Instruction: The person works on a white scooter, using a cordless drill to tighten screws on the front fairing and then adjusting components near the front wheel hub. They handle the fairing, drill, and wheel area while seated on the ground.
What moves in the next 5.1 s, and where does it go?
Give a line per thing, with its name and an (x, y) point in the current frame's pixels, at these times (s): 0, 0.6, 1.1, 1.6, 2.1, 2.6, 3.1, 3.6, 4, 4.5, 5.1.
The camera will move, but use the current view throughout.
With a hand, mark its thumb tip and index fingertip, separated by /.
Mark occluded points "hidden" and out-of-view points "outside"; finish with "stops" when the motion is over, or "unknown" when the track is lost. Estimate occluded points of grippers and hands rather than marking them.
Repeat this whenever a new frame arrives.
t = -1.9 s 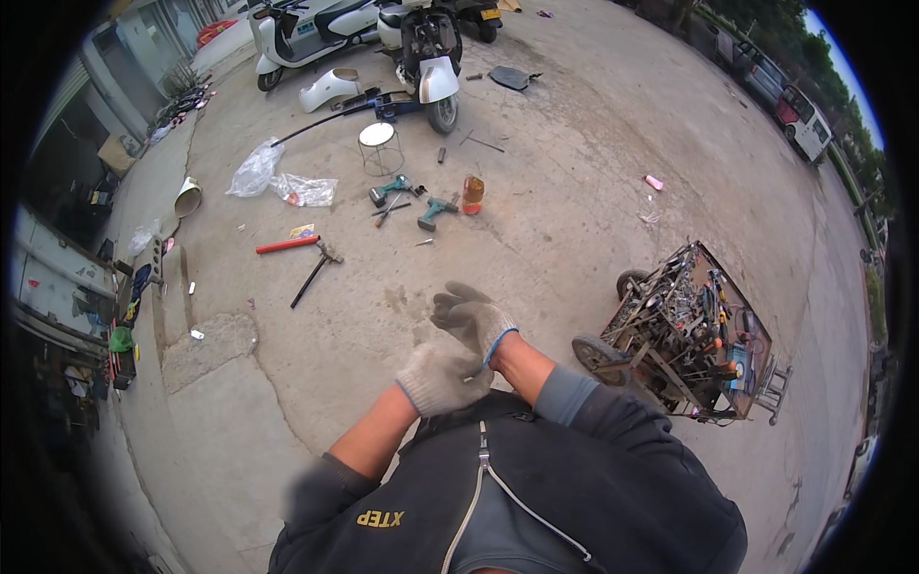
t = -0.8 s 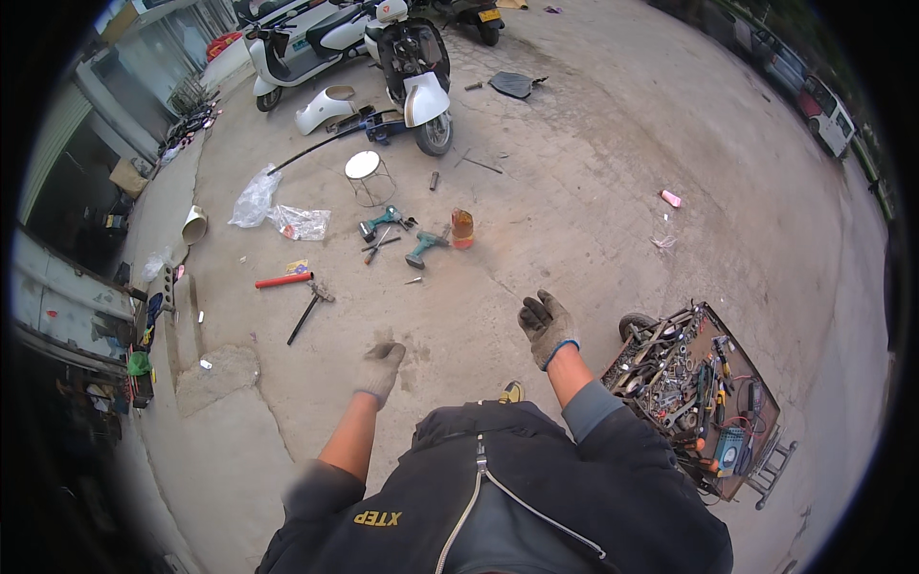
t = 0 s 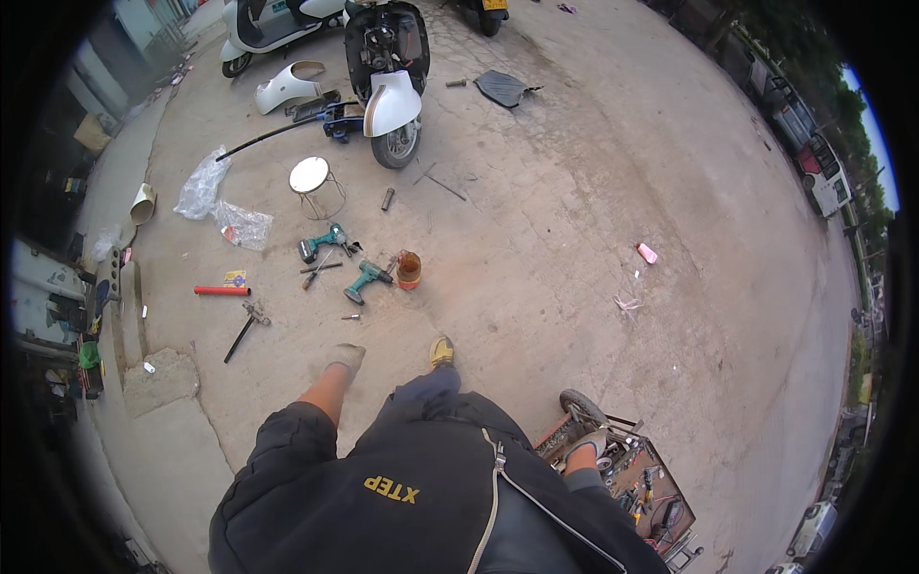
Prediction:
left hand: (361, 350)/(357, 351) (354, 366)/(347, 366) (372, 306)/(375, 308) (360, 246)/(358, 240) (439, 165)/(434, 173) (372, 241)/(377, 253) (390, 237)/(395, 236) (406, 280)/(405, 276) (375, 309)/(370, 313) (340, 84)/(335, 94) (385, 35)/(373, 38)
right hand: (604, 427)/(595, 422) (613, 360)/(610, 361) (601, 190)/(598, 189) (641, 312)/(636, 314) (649, 311)/(633, 311) (646, 248)/(644, 252) (655, 219)/(653, 222) (606, 151)/(604, 158) (578, 152)/(576, 159) (540, 146)/(540, 145) (480, 129)/(485, 130)

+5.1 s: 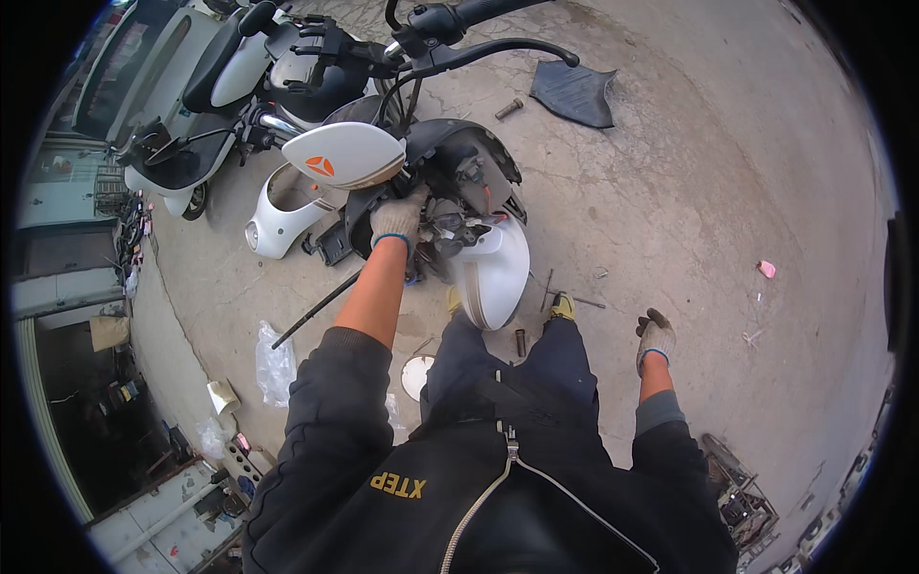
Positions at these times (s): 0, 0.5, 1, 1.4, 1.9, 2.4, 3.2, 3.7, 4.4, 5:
small black clamp bracket: (509, 407) (509, 407) (509, 407) (509, 407) (509, 407) (509, 407) (509, 407) (516, 402) (473, 432) (435, 455)
left hand: (428, 198)/(399, 193) (420, 192)/(412, 177) (411, 196)/(412, 182) (402, 172)/(379, 179) (355, 164)/(339, 147) (386, 167)/(373, 151) (421, 109)/(415, 88) (419, 98)/(407, 83) (398, 90)/(389, 86) (375, 56)/(376, 65)
right hand: (648, 327)/(648, 314) (600, 79)/(593, 69) unknown

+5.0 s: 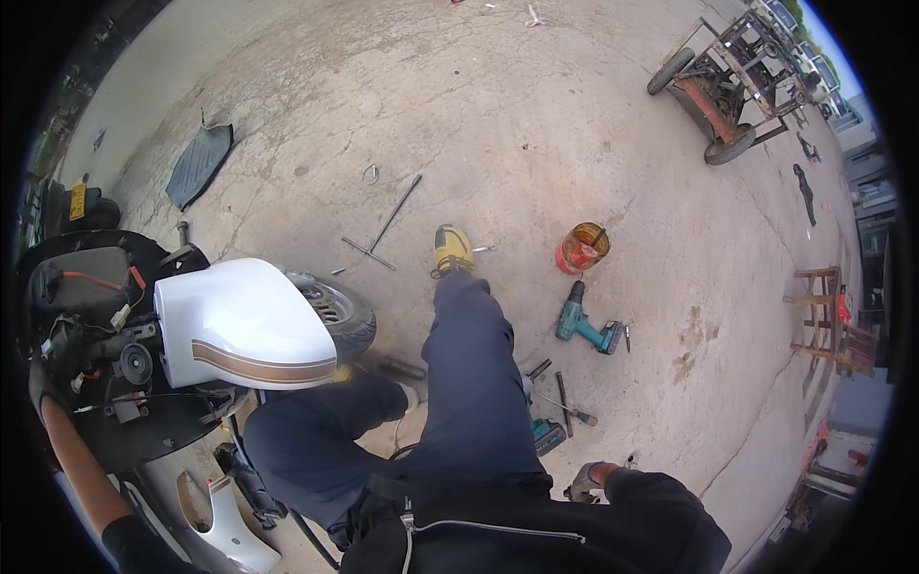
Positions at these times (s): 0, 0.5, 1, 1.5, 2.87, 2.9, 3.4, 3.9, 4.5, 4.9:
small black clamp bracket: (577, 495) (610, 255) hidden hidden (96, 185) (84, 193) hidden hidden hidden hidden
white-topped wire stool: (405, 451) (415, 447) (425, 444) (445, 448) hidden hidden hidden hidden hidden hidden
left hand: (39, 339)/(54, 346) (52, 313)/(55, 324) (41, 335)/(53, 346) (77, 385)/(86, 388) (61, 380)/(61, 378) (64, 381)/(64, 380) (79, 385)/(70, 366) (66, 390)/(64, 380) (80, 397)/(72, 381) (82, 395)/(76, 382)
right hand: (582, 492)/(584, 488) (599, 279)/(606, 272) (426, 419)/(422, 408) (475, 441)/(477, 440) (72, 180)/(76, 192) (59, 189)/(66, 202) unknown

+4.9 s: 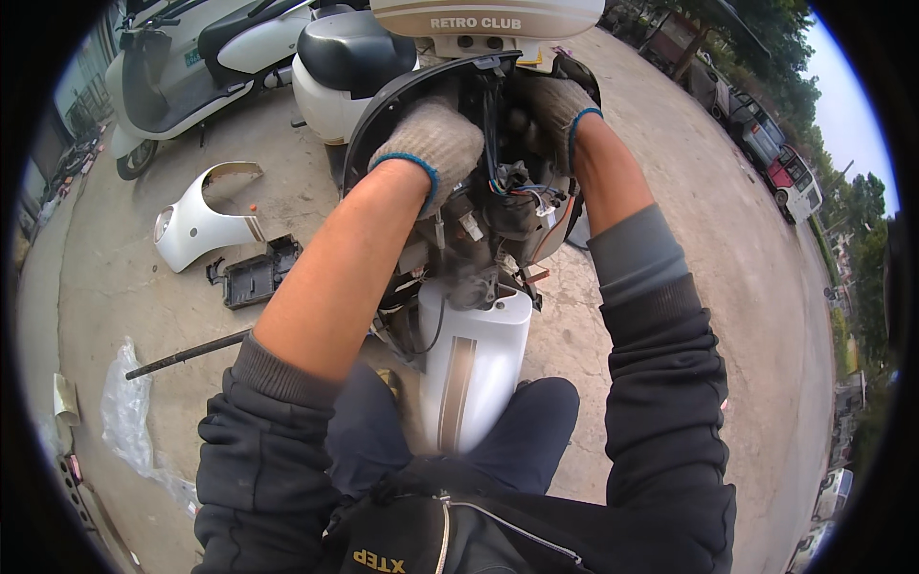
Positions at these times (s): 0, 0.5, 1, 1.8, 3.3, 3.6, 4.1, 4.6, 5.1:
left hand: (424, 171)/(435, 159) (449, 142)/(440, 133) (450, 113)/(431, 113) (438, 111)/(434, 94) (421, 148)/(441, 128) (433, 141)/(448, 124) (451, 133)/(453, 123) (440, 128)/(448, 111) (438, 130)/(435, 108)
right hand: (508, 80)/(505, 95) (504, 80)/(499, 95) (500, 79)/(495, 98) (499, 113)/(493, 95) (472, 157)/(497, 112) (489, 113)/(504, 103) (484, 92)/(498, 88) (484, 110)/(495, 103) (459, 167)/(483, 150)

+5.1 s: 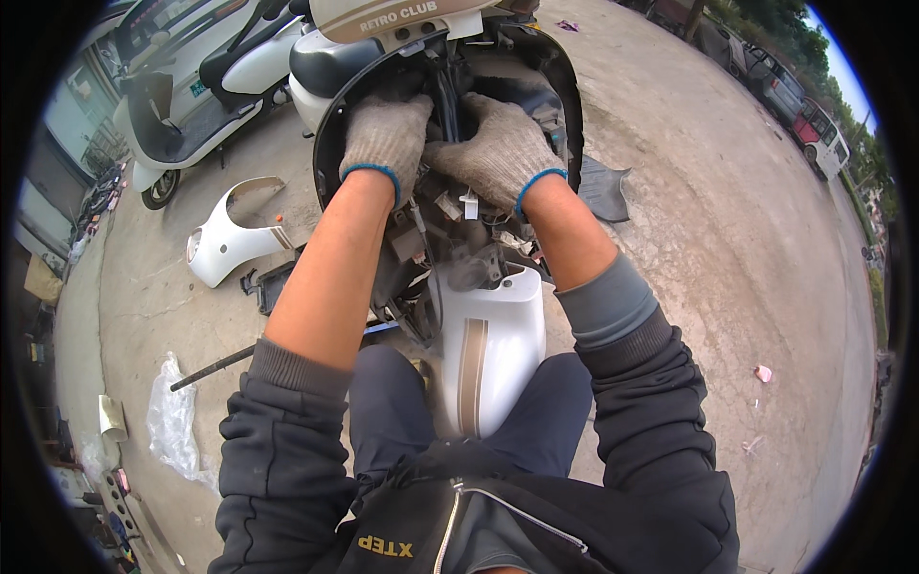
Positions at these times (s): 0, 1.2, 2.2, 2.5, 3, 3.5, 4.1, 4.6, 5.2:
curved black plastic cover: (248, 281) (248, 281) (248, 281) (248, 281) (248, 281) (248, 281) (248, 281) (249, 286) (222, 284)
left hand: (420, 120)/(414, 100) (425, 122)/(413, 113) (333, 348)/(338, 340) (297, 487)/(310, 494) (309, 429)/(302, 441) (281, 317)/(271, 310) (269, 275)/(256, 281) (272, 282)/(258, 301) (252, 298)/(228, 301)
right hand: (430, 152)/(459, 131) (505, 80)/(509, 59) (437, 323)/(417, 289) (471, 307)/(472, 241) (467, 284)/(524, 236) (532, 280)/(566, 263) (524, 298)/(557, 286) (527, 312)/(559, 302) (525, 309)/(552, 297)

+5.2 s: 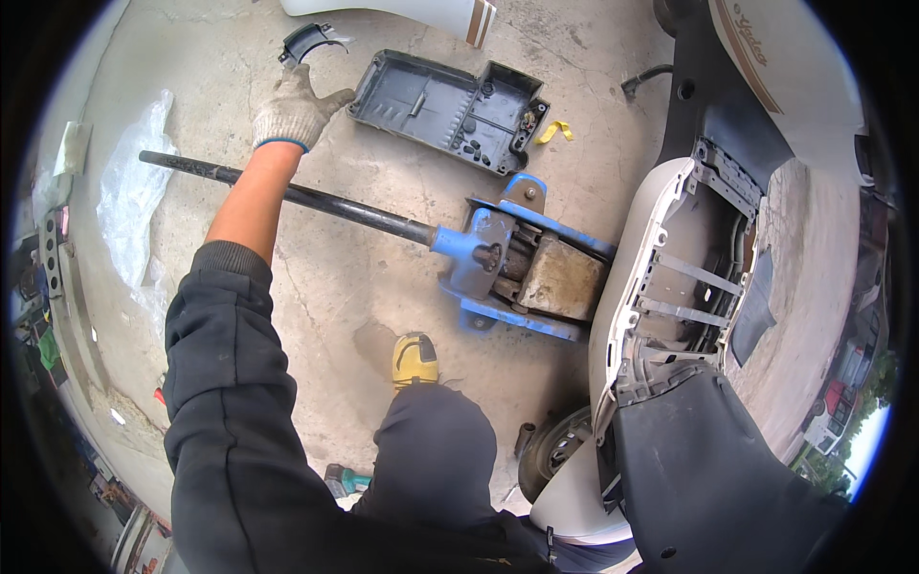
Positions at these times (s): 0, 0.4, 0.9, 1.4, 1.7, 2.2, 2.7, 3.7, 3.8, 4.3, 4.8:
curved black plastic cover: (307, 43) (444, 285) hidden hidden hidden hidden hidden hidden hidden hidden hidden
left hand: (353, 93)/(301, 66) (357, 270)/(325, 222) outside unknown
right hand: (674, 490)/(689, 488) (667, 522)/(712, 509) unknown

